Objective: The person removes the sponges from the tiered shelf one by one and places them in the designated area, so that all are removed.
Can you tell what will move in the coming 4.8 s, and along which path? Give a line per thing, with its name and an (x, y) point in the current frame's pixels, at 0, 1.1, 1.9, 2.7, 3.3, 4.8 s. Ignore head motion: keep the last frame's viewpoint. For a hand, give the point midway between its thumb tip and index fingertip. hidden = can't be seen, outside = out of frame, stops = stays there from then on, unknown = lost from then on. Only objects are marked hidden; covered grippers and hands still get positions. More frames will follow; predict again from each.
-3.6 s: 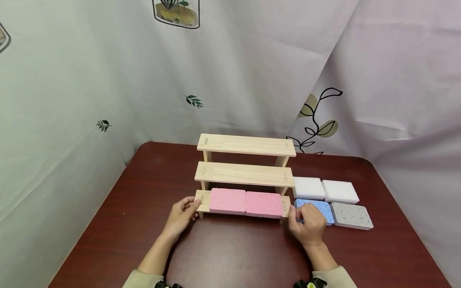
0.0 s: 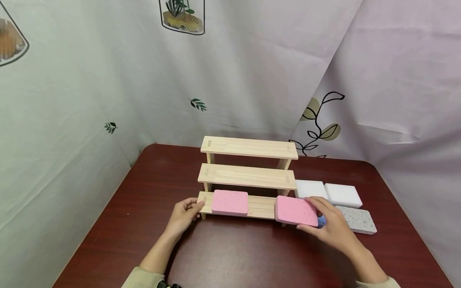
pink rectangular sponge: (296, 211) (325, 236) (324, 246) stops
right hand: (300, 215) (328, 242) (328, 246) (273, 215) (244, 207) (241, 207)

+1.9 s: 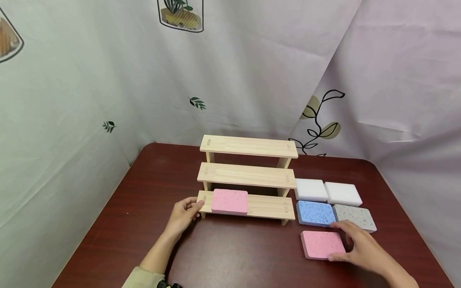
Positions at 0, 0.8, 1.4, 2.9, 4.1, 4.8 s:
pink rectangular sponge: (230, 202) (230, 202) (230, 202) (237, 203) (280, 207) (309, 212)
right hand: (328, 245) (273, 214) (244, 207) (241, 206) (287, 211) (317, 219)

